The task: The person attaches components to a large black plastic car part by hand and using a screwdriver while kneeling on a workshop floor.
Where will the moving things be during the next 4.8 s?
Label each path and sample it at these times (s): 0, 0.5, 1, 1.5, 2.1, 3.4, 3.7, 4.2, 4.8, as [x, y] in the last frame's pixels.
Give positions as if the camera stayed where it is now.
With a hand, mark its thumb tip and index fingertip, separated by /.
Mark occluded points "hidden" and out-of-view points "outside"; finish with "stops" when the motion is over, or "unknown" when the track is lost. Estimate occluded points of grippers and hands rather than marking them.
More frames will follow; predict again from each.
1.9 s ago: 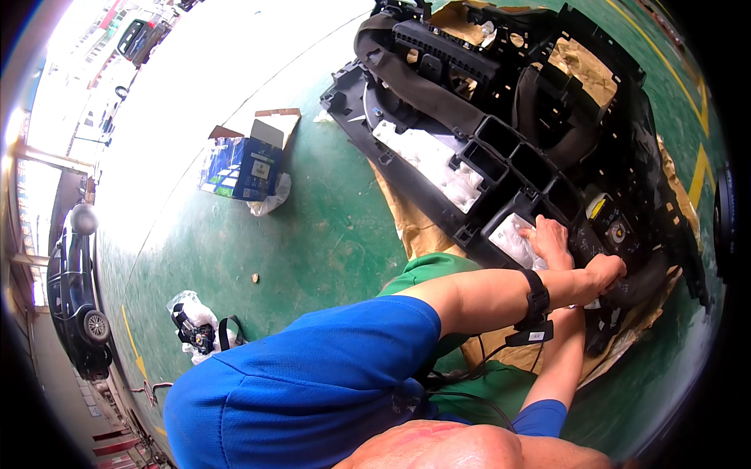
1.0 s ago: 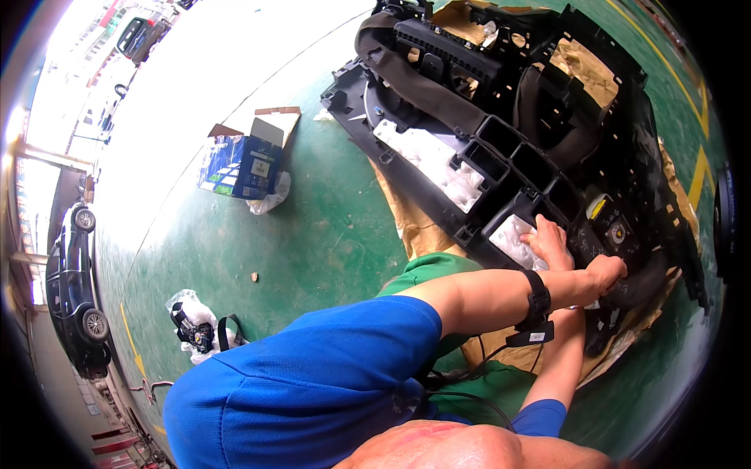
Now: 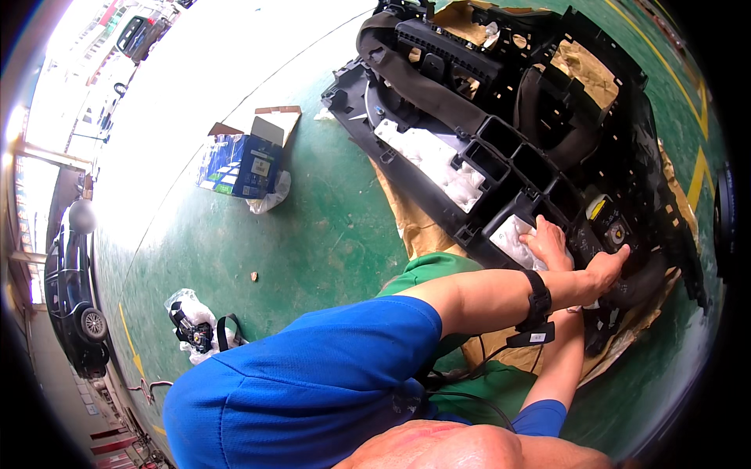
thin L-shaped metal screwdriver: hidden hidden [592, 316] [628, 318] [625, 312] [615, 330] [612, 333] [610, 344] [600, 364]
left hand: [625, 243]/[613, 276] [626, 242]/[618, 278] [637, 272]/[623, 300] [608, 329]/[607, 326] [621, 317]/[612, 318] [609, 334]/[593, 331] [606, 338]/[590, 331] [607, 347]/[589, 341] [596, 367]/[581, 346]

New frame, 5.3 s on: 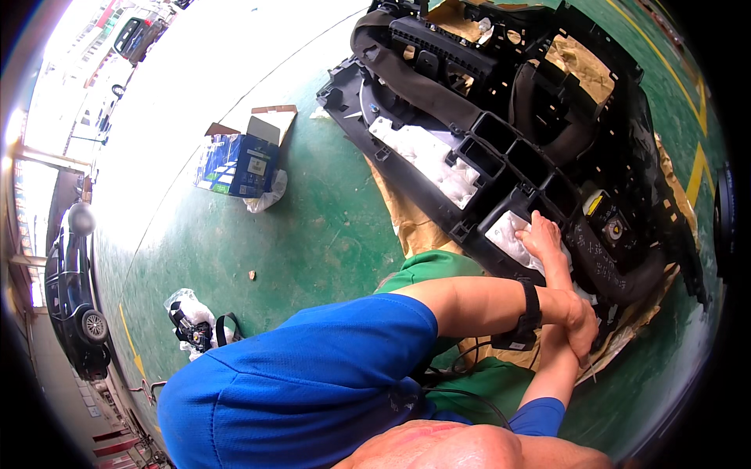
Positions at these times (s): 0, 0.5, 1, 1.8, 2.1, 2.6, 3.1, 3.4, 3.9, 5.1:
thin L-shaped metal screwdriver: [590, 369] hidden hidden hidden hidden [597, 356] [596, 362] [598, 362] [597, 362] [625, 308]
left hand: [583, 365]/[576, 341] [582, 367]/[579, 354] [578, 366]/[575, 352] [580, 364]/[577, 348] [579, 365]/[576, 347] [579, 368]/[583, 346] [578, 368]/[583, 350] [580, 369]/[585, 350] [576, 368]/[581, 349] [622, 319]/[608, 318]

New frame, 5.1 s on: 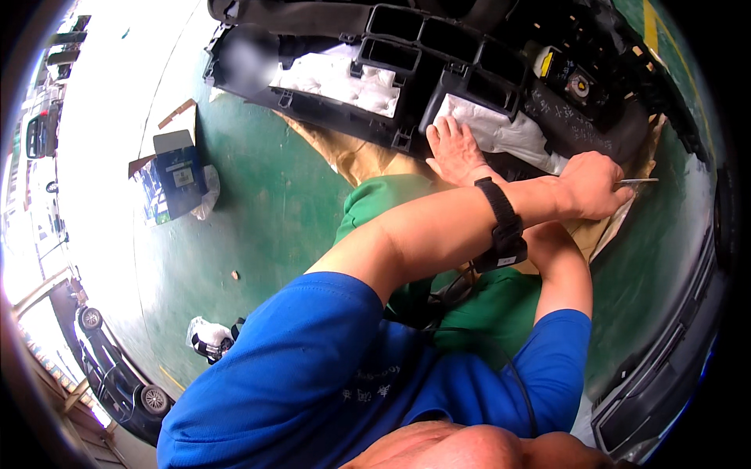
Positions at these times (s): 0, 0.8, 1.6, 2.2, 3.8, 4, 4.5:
large black plastic dashboard: [452, 64] [452, 64] [502, 7] [493, 4] [477, 24] [476, 25] [486, 31]
thin L-shaped metal screwdriver: [625, 181] [627, 186] [670, 209] [664, 212] [656, 205] stops
left hand: [626, 195]/[609, 194] [625, 199]/[608, 197] [669, 220]/[631, 223] [662, 222]/[631, 231] [659, 211]/[632, 230] stops
right hand: [433, 157]/[435, 127] [435, 143]/[424, 119] [528, 13]/[558, 11] [528, 14]/[560, 16] [490, 55]/[518, 59] [491, 50]/[515, 56] [506, 49]/[522, 58]

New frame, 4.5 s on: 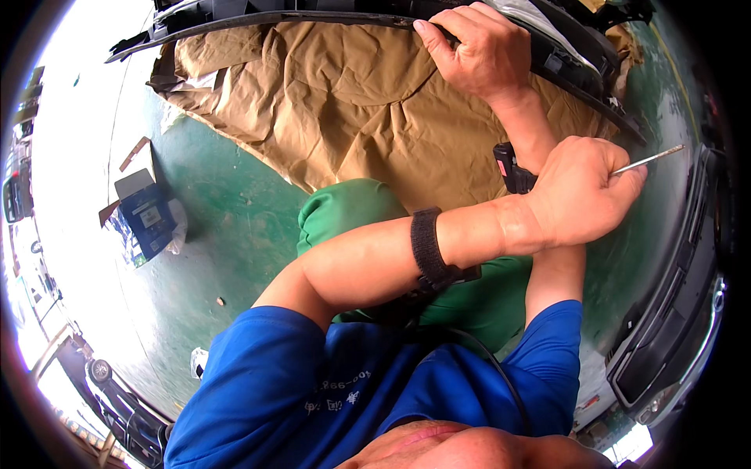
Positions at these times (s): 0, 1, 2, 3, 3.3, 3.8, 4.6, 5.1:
large black plastic dashboard: [405, 8] [390, 9] outside [404, 22] stops
thin L-shaped metal screwdriver: [634, 165] [631, 157] [632, 164] [652, 160] [622, 142] [567, 116] [568, 106] [552, 110]
crumpled brown paper sheet: [375, 103] [375, 103] [375, 103] [375, 103] [375, 103] [375, 103] [502, 199] [540, 190]
left hand: [637, 171]/[605, 194] [634, 164]/[603, 188] [632, 170]/[609, 189] [628, 174]/[611, 186] [583, 23]/[581, 55] [603, 52]/[587, 84] [595, 73]/[578, 95] [577, 69]/[558, 87]
right hand: [426, 22]/[448, 27] [401, 32]/[454, 34] [444, 66]/[439, 54] [445, 165]/[445, 160] [491, 187]/[497, 178] [519, 278]/[527, 288] [501, 208]/[506, 212] [512, 248]/[516, 257]

